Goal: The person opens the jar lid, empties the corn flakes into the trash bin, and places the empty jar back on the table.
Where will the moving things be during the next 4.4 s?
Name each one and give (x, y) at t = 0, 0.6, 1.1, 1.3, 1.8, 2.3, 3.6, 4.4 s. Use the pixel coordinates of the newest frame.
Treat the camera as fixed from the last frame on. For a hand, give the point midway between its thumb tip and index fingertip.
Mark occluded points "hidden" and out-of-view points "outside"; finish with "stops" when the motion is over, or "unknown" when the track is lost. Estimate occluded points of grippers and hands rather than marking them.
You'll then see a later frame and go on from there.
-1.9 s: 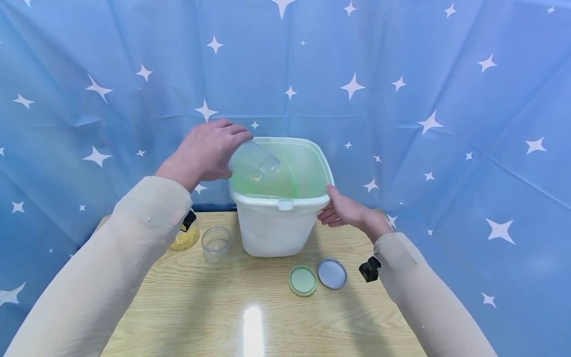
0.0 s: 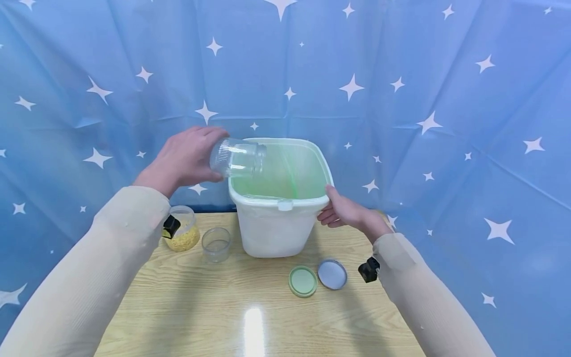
clear glass jar: (238, 159) (220, 153) (201, 163) (192, 172) (182, 203) (180, 233) (189, 255) (191, 253)
left hand: (233, 156) (218, 159) (203, 172) (197, 178) (191, 210) (189, 237) (198, 260) (195, 261)

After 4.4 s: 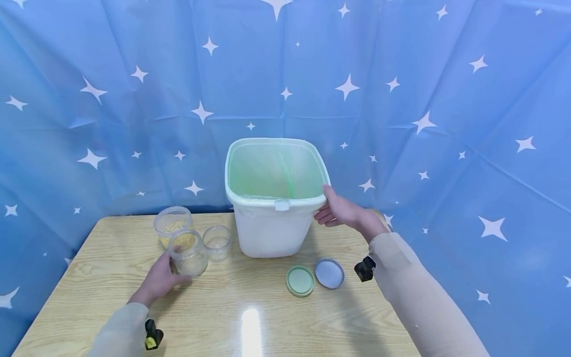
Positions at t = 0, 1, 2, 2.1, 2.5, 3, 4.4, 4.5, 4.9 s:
wide clear plastic corn flake jar: (173, 229) (173, 229) (176, 222) (176, 221) (176, 222) (161, 231) (131, 232) (130, 230) (144, 233)
translucent plastic jar lid: (172, 220) (172, 220) (174, 221) (174, 220) (174, 222) (158, 229) (134, 216) (136, 214) (153, 215)
left hand: (192, 262) (170, 241) (176, 238) (177, 237) (177, 239) (167, 246) (141, 232) (143, 231) (162, 233)
right hand: (327, 200) (327, 199) (326, 199) (327, 199) (327, 199) (327, 199) (334, 199) (336, 201) (336, 235)

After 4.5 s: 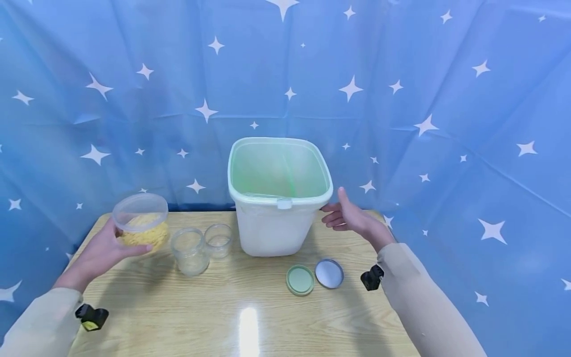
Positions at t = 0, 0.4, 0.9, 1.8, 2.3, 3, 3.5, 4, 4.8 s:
wide clear plastic corn flake jar: (143, 226) (160, 229) (189, 243) (228, 268) (245, 277) (248, 281) stops
translucent plastic jar lid: (140, 211) (158, 212) (192, 226) (238, 255) (259, 268) (266, 267) (266, 268) (266, 271) (266, 276)
left hand: (146, 228) (165, 230) (194, 240) (233, 268) (249, 280) (257, 282) (259, 287) stops
right hand: (338, 201) (337, 235) (323, 254) (292, 261) (283, 258) (267, 272) (269, 274) (266, 281) (271, 275)

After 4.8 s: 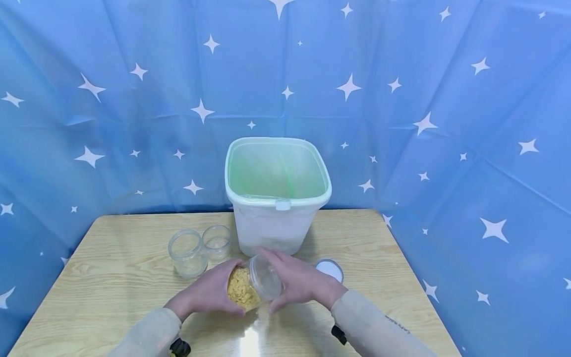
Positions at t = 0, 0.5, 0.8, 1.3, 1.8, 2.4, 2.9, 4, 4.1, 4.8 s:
translucent plastic jar lid: (265, 278) (265, 274) (265, 277) (263, 275) (266, 274) (268, 278) (268, 276) (268, 279) (269, 279) (279, 276)
right hand: (269, 277) (268, 271) (267, 276) (273, 273) (273, 262) (267, 277) (274, 264) (268, 280) (269, 279) (282, 275)

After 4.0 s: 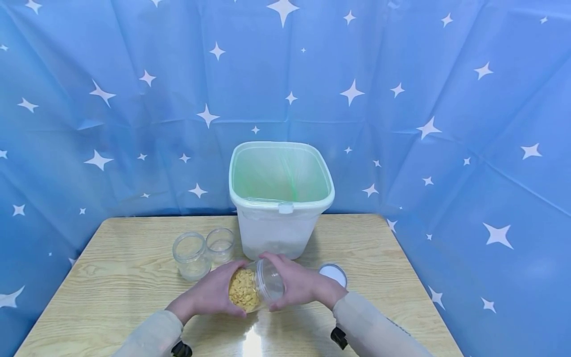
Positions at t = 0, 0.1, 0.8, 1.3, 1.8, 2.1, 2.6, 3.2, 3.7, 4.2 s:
wide clear plastic corn flake jar: (249, 288) (249, 287) (248, 287) (246, 287) (239, 286) (234, 290) stops
translucent plastic jar lid: (270, 282) (271, 282) (282, 279) (292, 279) (281, 284) (275, 287) (273, 289) (269, 289) stops
left hand: (256, 289) (256, 289) (252, 289) (247, 289) (239, 289) (234, 291) stops
right hand: (270, 282) (271, 282) (284, 278) (296, 277) (287, 285) (280, 285) stops

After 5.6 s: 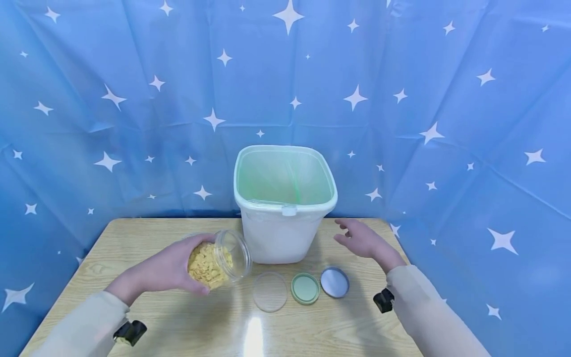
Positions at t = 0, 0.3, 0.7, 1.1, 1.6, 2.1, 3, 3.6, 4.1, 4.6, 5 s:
wide clear plastic corn flake jar: (219, 261) (213, 249) (207, 239) (203, 220) (210, 190) (221, 172) (231, 159) (236, 159) (240, 161) (244, 163) (245, 165)
left hand: (221, 265) (217, 253) (209, 239) (205, 219) (212, 189) (224, 171) (230, 157) (233, 157) (237, 157) stops
right hand: (342, 229) (347, 218) (350, 214) (350, 203) (337, 200) (334, 202) stops

